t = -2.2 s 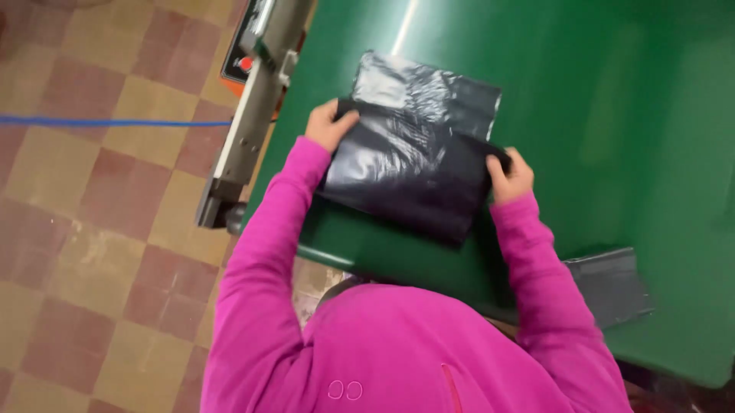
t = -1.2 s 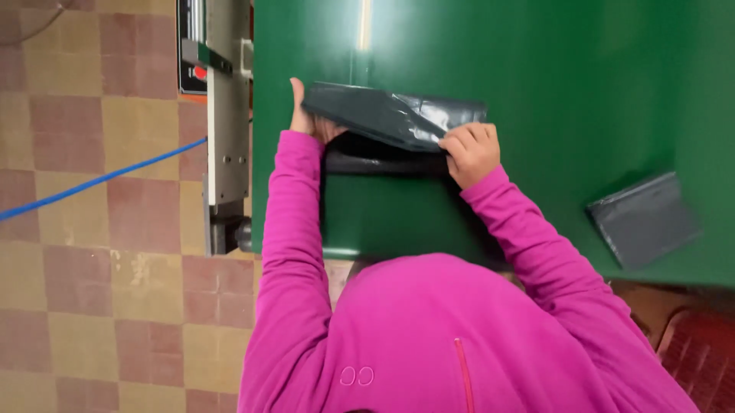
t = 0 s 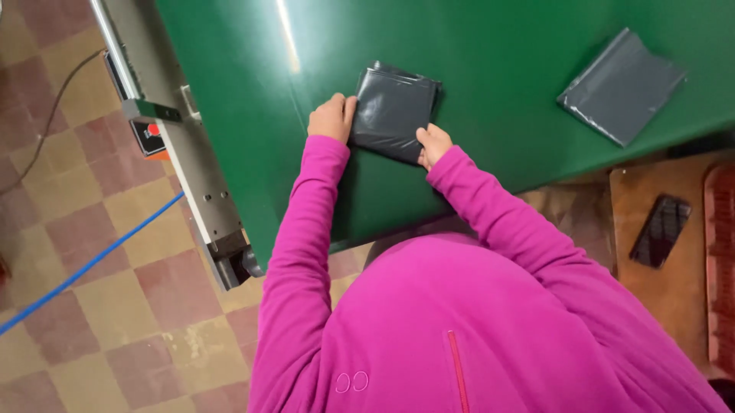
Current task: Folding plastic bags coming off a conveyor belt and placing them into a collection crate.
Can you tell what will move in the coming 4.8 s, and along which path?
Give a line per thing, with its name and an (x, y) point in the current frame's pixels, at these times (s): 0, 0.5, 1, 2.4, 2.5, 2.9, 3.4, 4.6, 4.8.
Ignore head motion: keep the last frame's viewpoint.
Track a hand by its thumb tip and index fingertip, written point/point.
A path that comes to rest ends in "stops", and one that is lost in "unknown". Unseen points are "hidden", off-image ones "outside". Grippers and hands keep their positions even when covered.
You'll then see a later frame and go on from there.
black plastic bag: (394, 112) (421, 81) (699, 5) outside outside outside outside outside outside
black plastic bag: (621, 87) (621, 87) hidden outside outside hidden hidden hidden hidden
black plastic bag: hidden hidden hidden hidden hidden hidden hidden (604, 88) (592, 99)
left hand: (359, 101)/(347, 108) (406, 69)/(397, 53) outside outside outside (729, 149)/outside (691, 166)/(699, 150) (648, 214)/(661, 201) (647, 138)/(643, 130)
right hand: (418, 128)/(411, 127) (438, 96)/(440, 88) outside outside outside outside outside (682, 174)/(677, 162) (731, 124)/(729, 114)

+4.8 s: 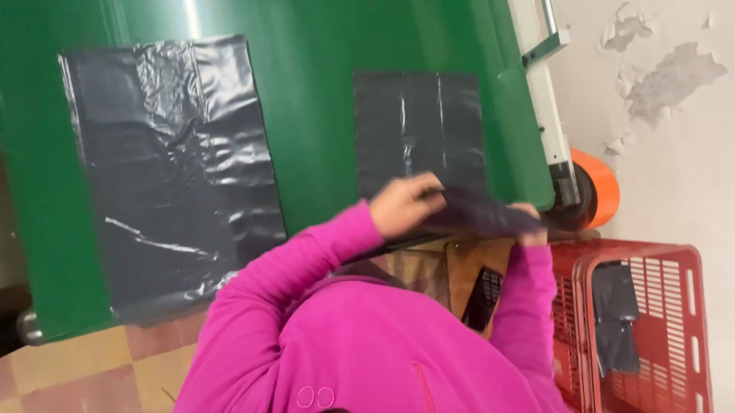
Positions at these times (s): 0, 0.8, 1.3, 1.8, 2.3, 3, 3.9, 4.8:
black plastic bag: (425, 161) (410, 136) (411, 140) (424, 154) (417, 177) (417, 135) stops
black plastic bag: (175, 174) (175, 174) (175, 174) (175, 174) (175, 174) (175, 174) (192, 136) (189, 97)
left hand: (440, 196)/(439, 189) (364, 68)/(349, 52) (361, 100)/(385, 107) (389, 166)/(377, 132) (418, 187)/(413, 194) (313, 221)/(298, 195) (46, 215)/(35, 227) (98, 50)/(79, 31)
right hand: (512, 207)/(511, 199) (456, 80)/(470, 50) (469, 96)/(468, 89) (483, 183)/(479, 171) (417, 221)/(412, 208) (384, 234)/(388, 232) (270, 214)/(274, 190) (215, 29)/(220, 15)

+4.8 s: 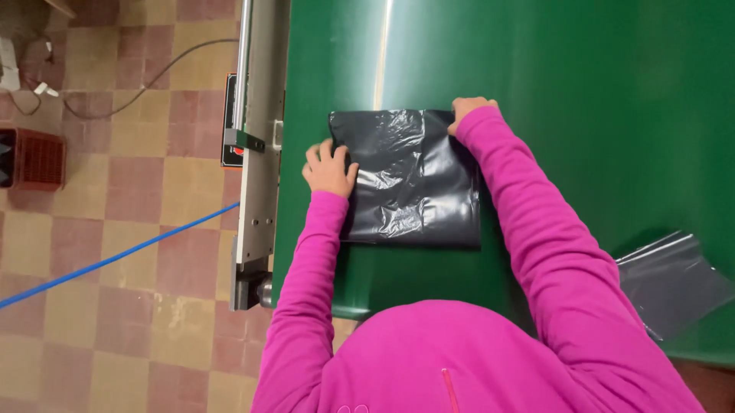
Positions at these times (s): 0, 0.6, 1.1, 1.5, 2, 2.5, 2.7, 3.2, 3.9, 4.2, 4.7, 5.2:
black plastic bag: (673, 283) (673, 283) (673, 283) (673, 283) (673, 283) (619, 221) (617, 231) outside hidden hidden hidden hidden
black plastic bag: (407, 178) (405, 188) (431, 216) (430, 202) (586, 241) (670, 197) (666, 210) outside outside hidden hidden hidden
left hand: (357, 164)/(348, 150) (308, 173)/(333, 155) (388, 271)/(388, 264) (403, 203)/(397, 201) (576, 268)/(573, 258) (682, 195)/(658, 186) (681, 208)/(671, 184) outside (680, 395)/(677, 391) (618, 367)/(599, 366) (585, 356)/(567, 362) (595, 371)/(593, 357)
right hand: (451, 125)/(458, 109) (459, 229)/(451, 224) (398, 279)/(390, 262) (445, 227)/(441, 224) (605, 257)/(625, 248) (727, 225)/outside (726, 244)/outside outside outside outside (694, 362)/(670, 373) (705, 338)/(689, 338)

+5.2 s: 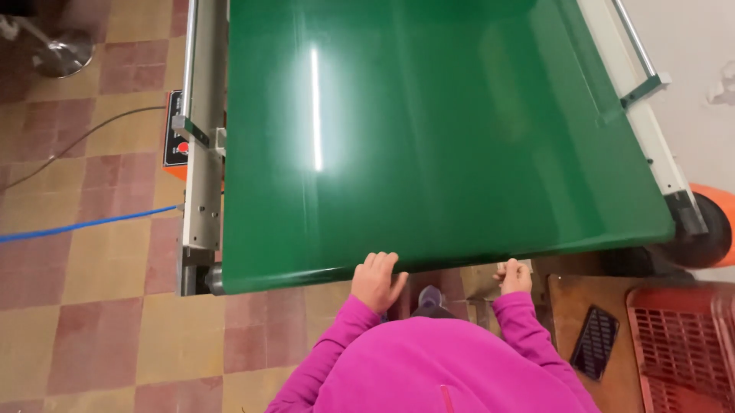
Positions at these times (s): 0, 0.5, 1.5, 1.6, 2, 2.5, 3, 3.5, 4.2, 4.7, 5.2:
black plastic bag: hidden (487, 70) (481, 197) (484, 191) (471, 150) (481, 132) (499, 146) (485, 178) (489, 157) (478, 170) (437, 192)
black plastic bag: hidden (238, 211) (238, 211) (238, 211) (238, 211) (238, 211) (238, 211) (238, 211) (238, 211) (238, 211) (351, 148)
left hand: (403, 274)/(395, 258) (449, 307)/(453, 275) (477, 264)/(481, 255) (466, 226)/(467, 219) (408, 100)/(402, 99) (482, 155)/(482, 137) (418, 139)/(421, 135) (449, 217)/(443, 213) (461, 160)/(446, 155) (382, 227)/(375, 196) (261, 225)/(268, 209)
right hand: (513, 257)/(506, 264) (540, 270)/(526, 268) (574, 293)/(593, 267) (577, 264)/(584, 243) (523, 102)/(539, 82) (510, 100)/(514, 90) (540, 180)/(534, 169) (456, 227)/(454, 205) (476, 177)/(485, 166) (442, 184)/(458, 147) (342, 245)/(330, 220)

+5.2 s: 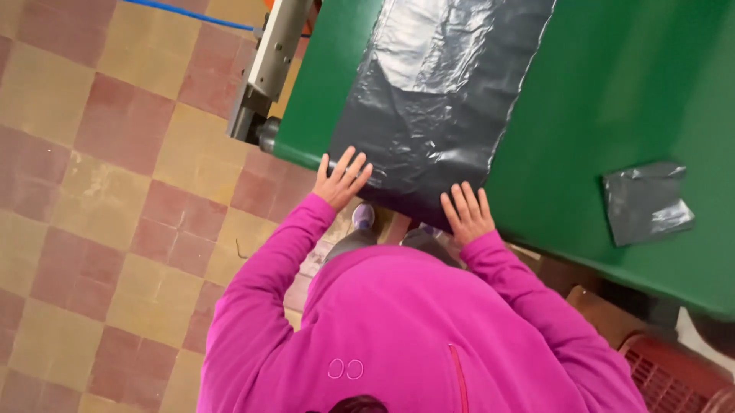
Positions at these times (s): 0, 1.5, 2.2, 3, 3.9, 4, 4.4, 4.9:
black plastic bag: (647, 203) (647, 203) (647, 203) (647, 203) (617, 177) (605, 171) (614, 172) outside
black plastic bag: (436, 98) (368, 122) (360, 123) (367, 133) (554, 137) (545, 133) (522, 128) (603, 221)
left hand: (353, 181)/(368, 165) (343, 70)/(337, 50) (298, 138)/(283, 104) (340, 116)/(323, 119) (603, 114)/(587, 109) (595, 112)/(580, 107) (591, 126)/(587, 102) outside
right hand: (447, 223)/(444, 194) (413, 49)/(415, 35) (391, 145)/(386, 135) (384, 152)/(378, 145) (646, 156)/(677, 153) (633, 150)/(663, 146) (615, 154)/(656, 146) outside

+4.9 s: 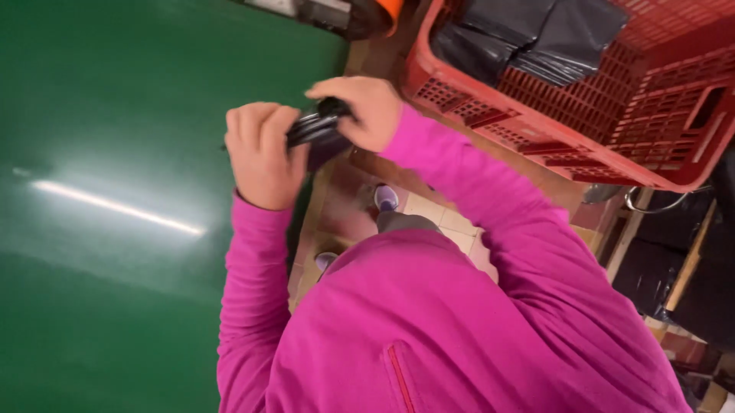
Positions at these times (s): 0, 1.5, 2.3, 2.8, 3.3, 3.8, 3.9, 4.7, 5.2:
black plastic bag: hidden hidden (130, 213) (200, 308) (203, 258) (199, 269) (192, 273) (191, 283) (200, 295)
left hand: (294, 138)/(283, 112) (265, 304)/(271, 316) (304, 274)/(269, 261) (282, 361)/(279, 344) (122, 312)/(126, 311) (125, 318)/(118, 324) (127, 325)/(102, 338) (174, 334)/(169, 321) (239, 311)/(243, 302)
right hand: (345, 115)/(319, 78) (303, 201)/(297, 191) (330, 174)/(333, 172) (364, 191)/(352, 191) (190, 205)/(187, 188) (150, 223)/(126, 208) (155, 221)/(135, 205) (246, 241)/(229, 247) (257, 304)/(237, 311)

